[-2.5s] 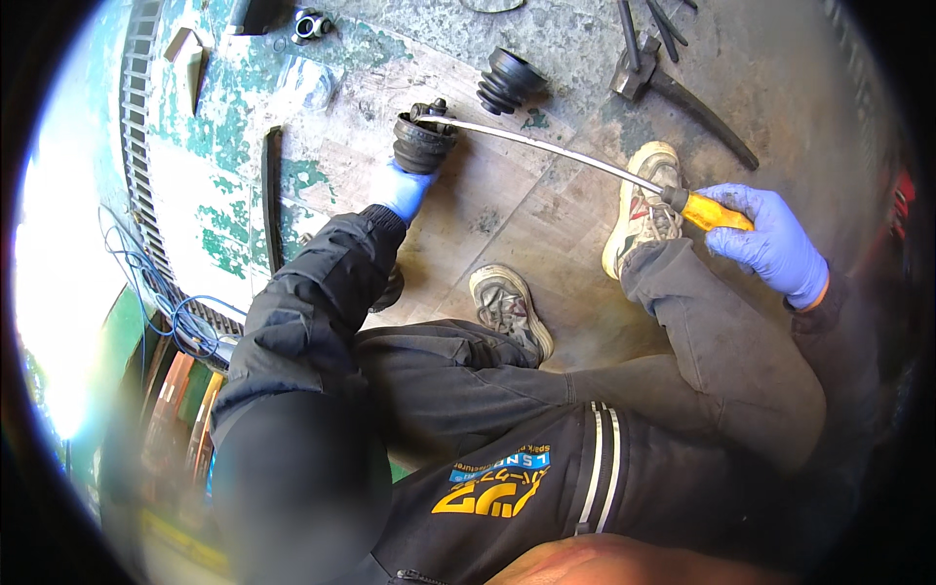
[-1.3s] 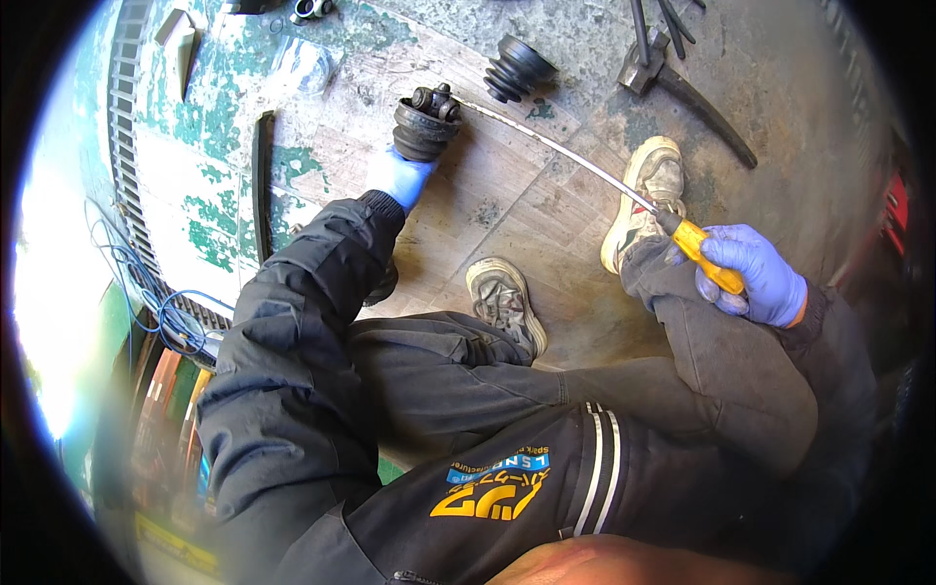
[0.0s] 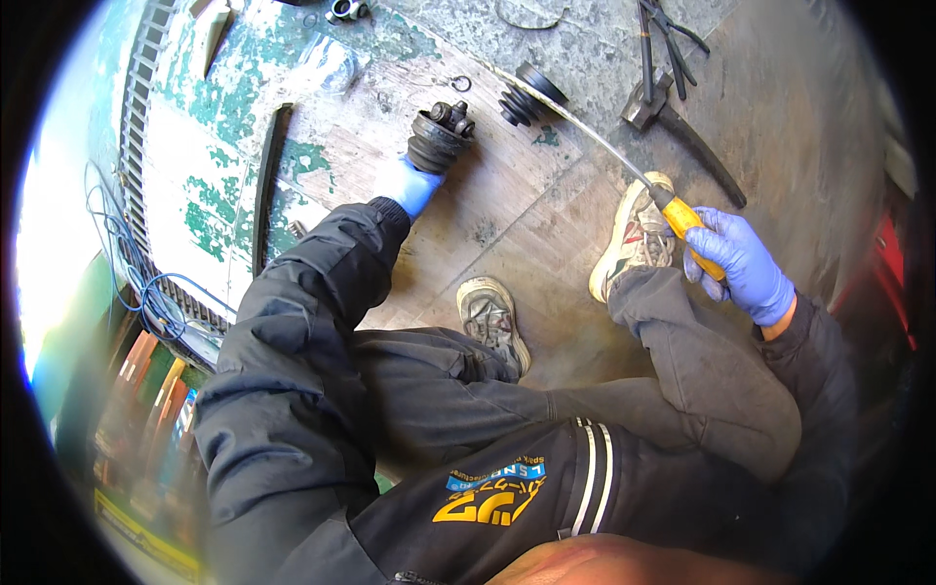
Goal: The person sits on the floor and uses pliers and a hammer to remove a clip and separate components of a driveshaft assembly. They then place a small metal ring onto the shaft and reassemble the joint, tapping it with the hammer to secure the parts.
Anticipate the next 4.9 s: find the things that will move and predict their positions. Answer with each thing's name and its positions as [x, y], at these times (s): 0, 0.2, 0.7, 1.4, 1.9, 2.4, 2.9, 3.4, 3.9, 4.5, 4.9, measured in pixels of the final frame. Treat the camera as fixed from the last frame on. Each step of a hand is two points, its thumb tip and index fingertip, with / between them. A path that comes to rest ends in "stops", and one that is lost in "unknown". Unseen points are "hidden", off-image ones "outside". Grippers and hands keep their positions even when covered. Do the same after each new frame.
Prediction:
driveshaft with rubber boots and tripod joint: [434, 146] [440, 145] [447, 141] [446, 138] [446, 135] [443, 134] [409, 126] [412, 130] stops
long yellow-handled screwdriver: [638, 175] [630, 170] [619, 135] [623, 126] [635, 118] [632, 127] [595, 124] [404, 157] stops
left hand: [443, 169]/[432, 163] [444, 157]/[437, 153] [447, 159]/[436, 161] [447, 159]/[436, 157] [447, 160]/[435, 160] [448, 155]/[438, 158] [414, 148]/[412, 151] [407, 152]/[407, 155] [406, 158]/[408, 161] stops
right hand: [689, 231]/[675, 232] [683, 227]/[673, 230] [678, 200]/[667, 197] [676, 193]/[670, 181] [677, 186]/[679, 158] [662, 199]/[674, 180] [644, 159]/[662, 141] [312, 23]/[312, 20] [310, 9]/[323, 8] [340, 10]/[343, 10] [331, 4]/outside

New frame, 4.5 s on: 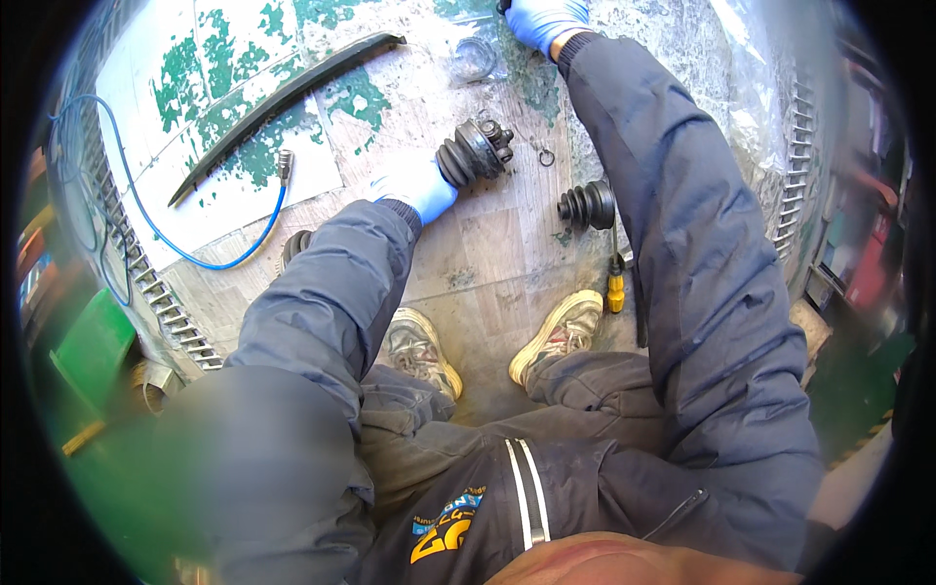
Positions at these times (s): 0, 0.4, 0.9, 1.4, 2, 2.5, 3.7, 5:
small metal snap ring: hidden [507, 8] [530, 21] [551, 34] hidden hidden [565, 141] [561, 136]
left hand: [451, 180]/[437, 179] [449, 179]/[436, 178] [448, 175]/[432, 177] [449, 175]/[433, 177] [445, 173]/[428, 171] [443, 169]/[426, 163] stops
right hand: [515, 12]/[511, 10] [527, 5]/[530, 6] [521, 2]/[521, 4] [565, 22]/[565, 25] [556, 26]/[559, 29] [565, 145]/[556, 137] [580, 131]/[577, 131] [566, 137]/[575, 138]

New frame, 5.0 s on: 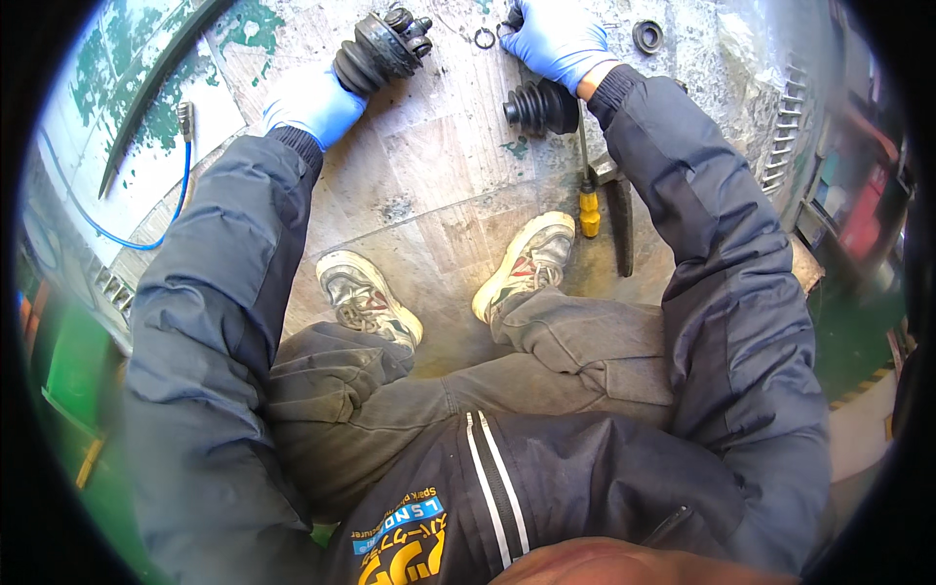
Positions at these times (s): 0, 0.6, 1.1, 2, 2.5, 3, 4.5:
small metal snap ring: [505, 29] [504, 30] [506, 34] [486, 38] stops
right hand: [511, 29]/[524, 31] [514, 27]/[522, 29] [512, 33]/[519, 28] [489, 33]/[505, 25] [492, 34]/[505, 27] [508, 29]/[514, 25] [508, 37]/[510, 36]

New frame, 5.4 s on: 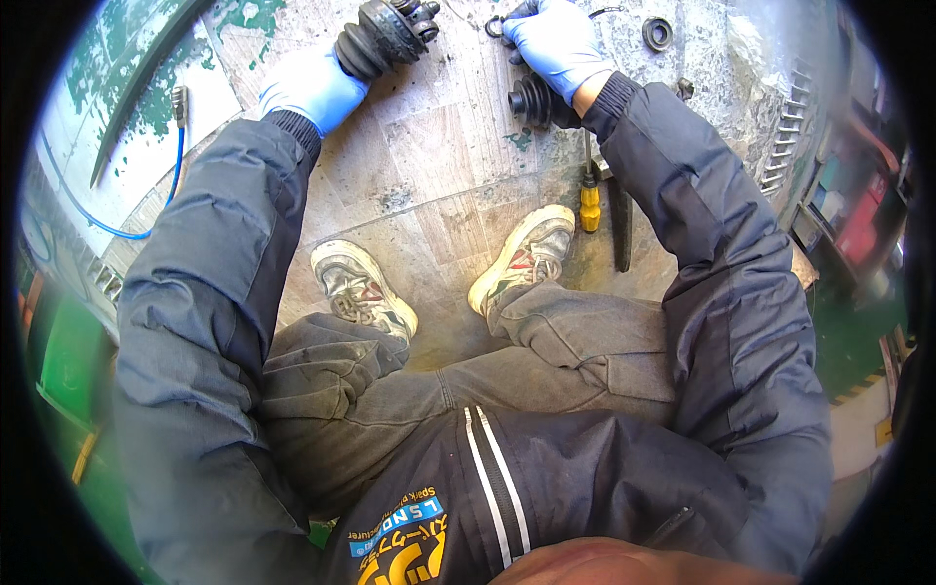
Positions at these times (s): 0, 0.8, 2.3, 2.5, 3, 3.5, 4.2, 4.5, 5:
driveshaft with rubber boots and tripod joint: hidden [373, 43] [359, 39] [342, 70] [295, 125] stops
small metal snap ring: [497, 25] hidden [550, 107] [556, 157] [477, 239] [470, 244] [465, 257] [471, 245] [474, 248]
right hand: [499, 24]/[515, 21] [554, 3]/[559, 7] [560, 107]/[548, 85] [566, 160]/[559, 139] [492, 248]/[483, 211] [502, 241]/[486, 223] [475, 259]/[484, 242] [487, 241]/[488, 247] [485, 243]/[489, 249]

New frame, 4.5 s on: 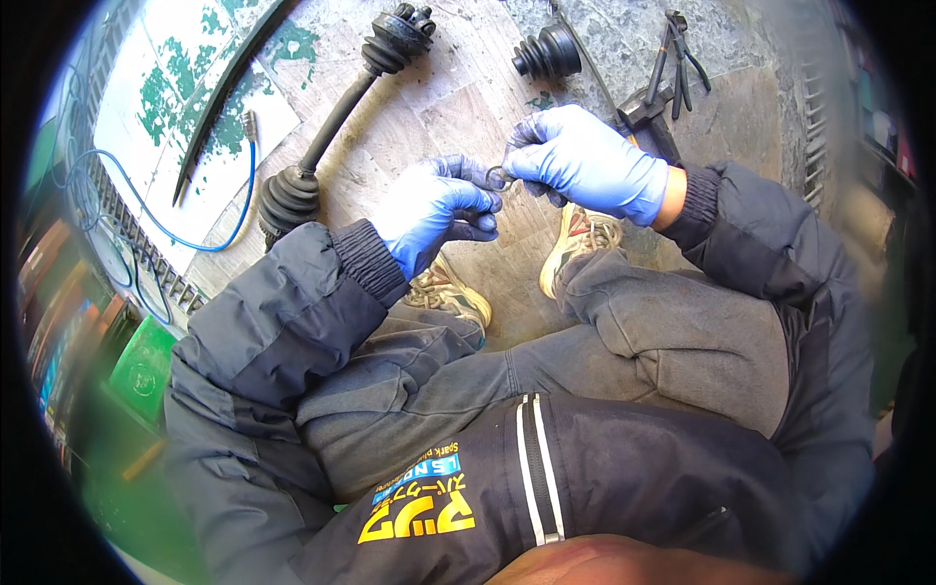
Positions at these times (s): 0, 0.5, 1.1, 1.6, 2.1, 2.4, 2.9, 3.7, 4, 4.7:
small metal snap ring: [497, 178] [499, 178] [497, 173] [496, 173] [487, 163] [486, 162] [493, 174] [499, 182] [495, 162] outside
left hand: [487, 200]/[490, 186] [491, 181]/[493, 184] [488, 188]/[489, 183] [493, 185]/[499, 182] [481, 176]/[486, 177] [480, 176]/[485, 179] [488, 188]/[492, 186] [492, 190]/[491, 179] [488, 169]/[487, 164] [460, 157]/[461, 150]
right hand: [505, 164]/[514, 177] [503, 165]/[514, 178] [504, 155]/[512, 171] [504, 160]/[508, 169] [514, 150]/[505, 156] [509, 174]/[489, 136] [511, 185]/[503, 162] [503, 184]/[510, 175] [498, 168]/[510, 168] outside

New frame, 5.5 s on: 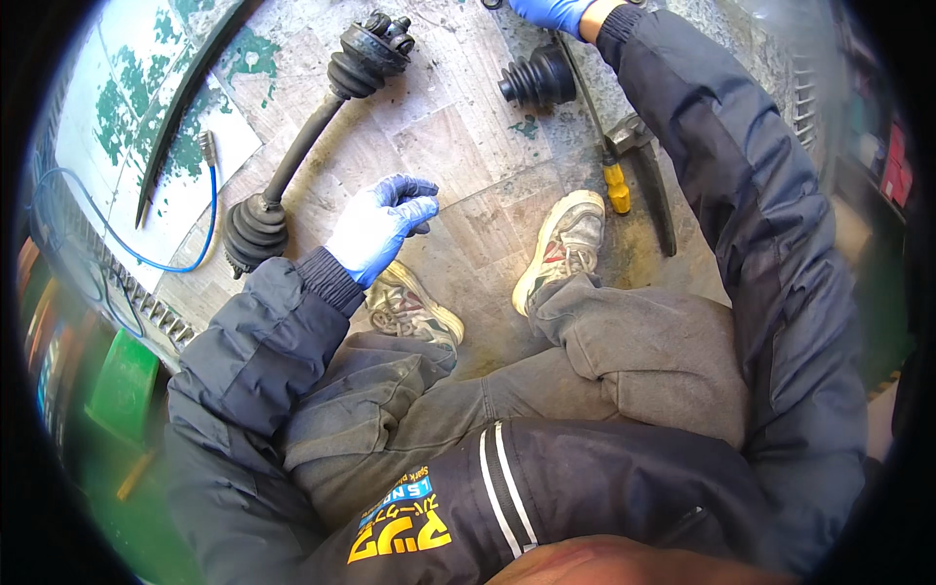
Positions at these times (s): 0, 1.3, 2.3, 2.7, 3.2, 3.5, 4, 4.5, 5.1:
driveshaft with rubber boots and tripod joint: [309, 136] [309, 136] [309, 136] [309, 136] [329, 102] [328, 97] [333, 100] [337, 107] [323, 85]
left hand: [433, 204]/[433, 194] [435, 210]/[434, 201] [435, 210]/[435, 199] [430, 210]/[430, 202] [343, 128]/[331, 99] [340, 114]/[313, 87] [342, 114]/[327, 104] [343, 119]/[329, 109] [339, 107]/[325, 99]
right hand: outside outside outside [508, 20]/[502, 10] [583, 12]/[579, 1] [596, 34]/[589, 25] [555, 40]/[556, 44] [554, 45]/[554, 38] [554, 42]/[548, 31]

